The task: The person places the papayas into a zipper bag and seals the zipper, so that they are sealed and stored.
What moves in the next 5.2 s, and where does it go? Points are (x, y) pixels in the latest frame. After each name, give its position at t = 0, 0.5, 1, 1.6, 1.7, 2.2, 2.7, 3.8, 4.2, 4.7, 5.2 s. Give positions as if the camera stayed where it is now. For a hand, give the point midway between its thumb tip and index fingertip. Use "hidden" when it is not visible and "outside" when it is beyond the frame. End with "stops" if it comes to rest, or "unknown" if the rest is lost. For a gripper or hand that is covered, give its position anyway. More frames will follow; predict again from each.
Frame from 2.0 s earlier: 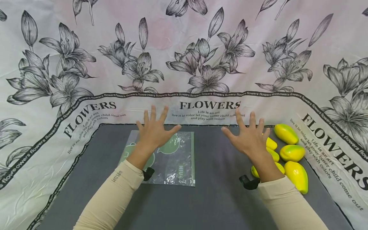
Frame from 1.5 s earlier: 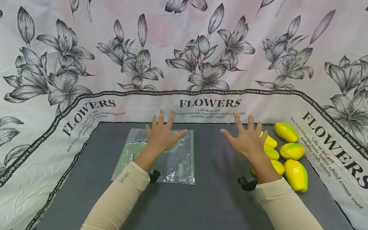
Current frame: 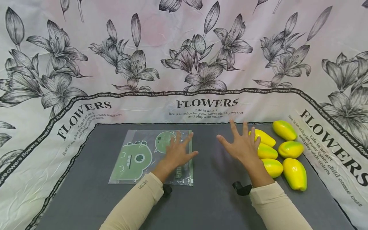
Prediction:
left hand: (198, 142) (199, 147) (201, 152) (199, 154) (198, 153) (195, 151) stops

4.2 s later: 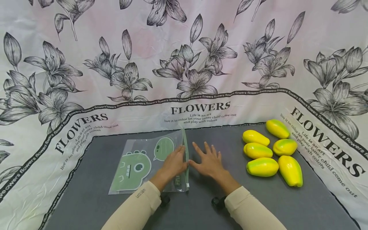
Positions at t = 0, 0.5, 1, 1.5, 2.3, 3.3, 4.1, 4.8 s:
left hand: (189, 152) (189, 154) (188, 154) (186, 151) (180, 145) (175, 140) stops

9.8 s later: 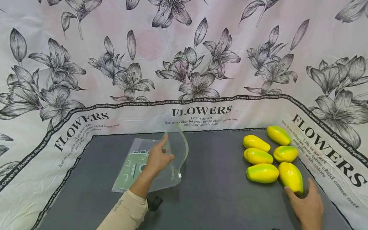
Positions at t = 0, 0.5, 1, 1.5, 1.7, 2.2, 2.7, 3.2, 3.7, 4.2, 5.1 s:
yellow-green papaya: (291, 178) (294, 178) (302, 174) (303, 169) (301, 165) (291, 158) (276, 151) (258, 145) (230, 140) (209, 140) (189, 139)
right hand: (301, 182) (307, 183) (318, 180) (321, 176) (319, 173) (310, 163) (295, 155) (276, 149) (248, 142) (225, 139) (201, 135)

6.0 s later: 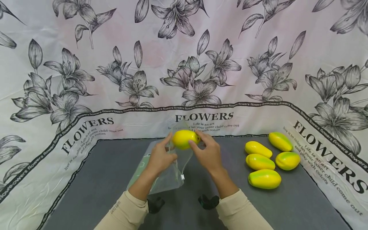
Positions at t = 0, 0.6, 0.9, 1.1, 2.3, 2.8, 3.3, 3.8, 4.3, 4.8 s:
yellow-green papaya: (186, 139) (175, 157) (171, 158) (169, 163) (168, 167) (168, 169) stops
left hand: (177, 143) (172, 140) (170, 137) (169, 137) (169, 139) stops
right hand: (195, 135) (194, 137) (197, 137) (198, 138) (236, 143) (256, 145) (277, 150) (287, 158) (285, 163) (281, 168)

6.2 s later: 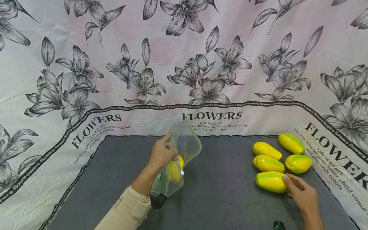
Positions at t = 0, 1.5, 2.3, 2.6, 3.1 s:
yellow papaya with green stripe: (273, 181) (269, 163) (263, 157) (259, 153) (250, 148)
right hand: (287, 174) (284, 154) (278, 151) (274, 147) (265, 142)

